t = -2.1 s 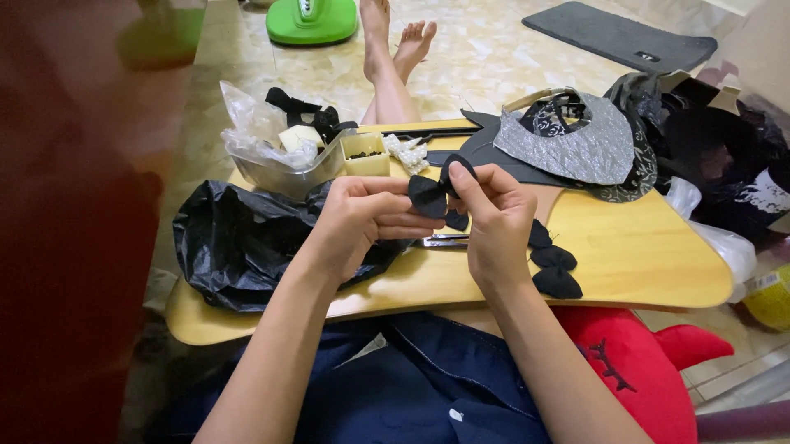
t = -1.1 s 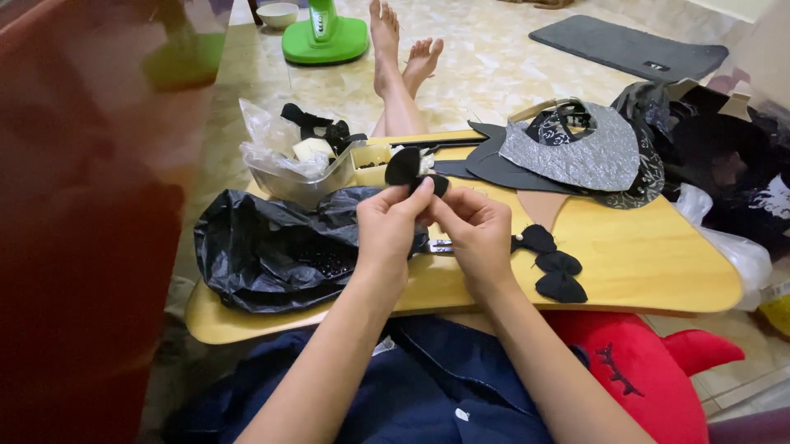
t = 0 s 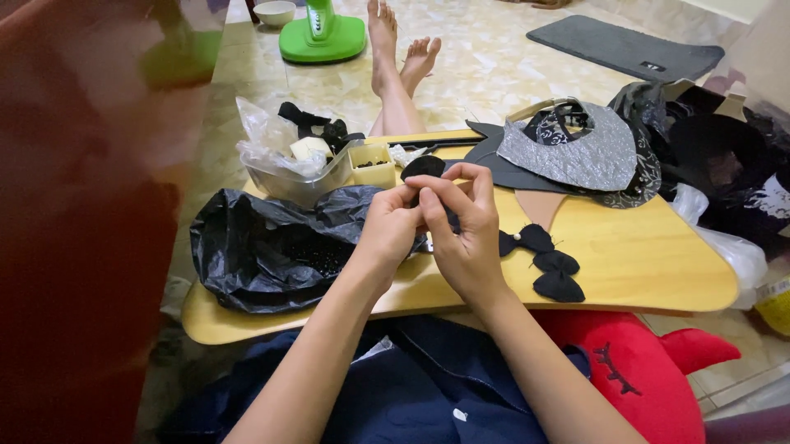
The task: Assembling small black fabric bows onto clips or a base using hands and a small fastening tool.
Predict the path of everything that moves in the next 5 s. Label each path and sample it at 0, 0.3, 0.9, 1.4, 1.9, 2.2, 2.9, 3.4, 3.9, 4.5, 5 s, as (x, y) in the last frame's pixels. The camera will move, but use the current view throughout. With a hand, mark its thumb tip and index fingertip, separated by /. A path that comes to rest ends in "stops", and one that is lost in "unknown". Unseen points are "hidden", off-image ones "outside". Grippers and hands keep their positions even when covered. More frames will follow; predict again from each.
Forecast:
black fabric bow: (427, 178) (436, 180) (427, 184) (429, 192) (446, 172) (443, 174) (440, 176) (523, 184) (525, 191) (529, 208) (529, 208)
black fabric bow with rhinestone: (461, 218) (461, 218) (461, 218) (461, 218) (461, 218) (461, 218) (461, 218) (461, 218) (448, 184) (417, 199) (415, 205)
left hand: (438, 193)/(443, 195) (436, 209)/(448, 209) (436, 195)/(444, 203) (431, 202)/(425, 207) (416, 187)/(422, 189) (417, 182)/(419, 184) (411, 182)/(417, 187) (406, 199)/(407, 202) (406, 198)/(407, 190) (346, 157)/(352, 167) (350, 159)/(357, 169)
right hand: (425, 192)/(409, 179) (427, 193)/(407, 172) (440, 185)/(429, 159) (451, 183)/(448, 186) (470, 170)/(469, 174) (468, 172)/(467, 177) (524, 152)/(479, 169) (536, 171)/(556, 174) (452, 192)/(451, 176) (416, 202)/(425, 187) (414, 205)/(422, 192)

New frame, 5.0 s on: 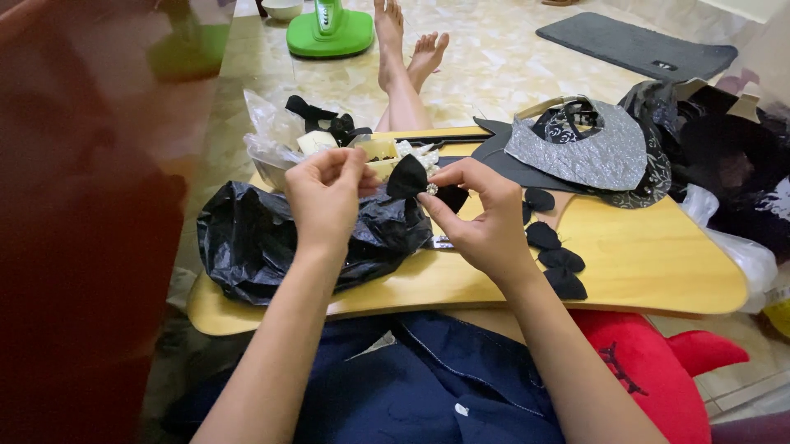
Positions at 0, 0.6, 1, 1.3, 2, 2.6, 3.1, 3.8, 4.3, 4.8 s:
black fabric bow with rhinestone: (428, 187) (430, 199) (445, 188) (439, 192) (463, 177) (442, 190) (447, 187) (447, 186) (441, 189) (498, 157)
left hand: (358, 150)/(365, 159) (392, 192)/(389, 191) (355, 158)/(373, 183) (406, 183)/(406, 194) (389, 154)/(394, 171) (416, 190)/(410, 187) (410, 169)/(414, 193) (409, 169)/(410, 185) (411, 186)/(409, 192) (465, 161)/(463, 179)
right hand: (422, 196)/(429, 183) (427, 210)/(431, 195) (440, 200)/(446, 182) (431, 206)/(438, 189) (451, 187)/(461, 170) (434, 199)/(443, 181) (438, 198)/(449, 181) (439, 196)/(449, 180) (436, 202)/(444, 184) (476, 172)/(489, 161)

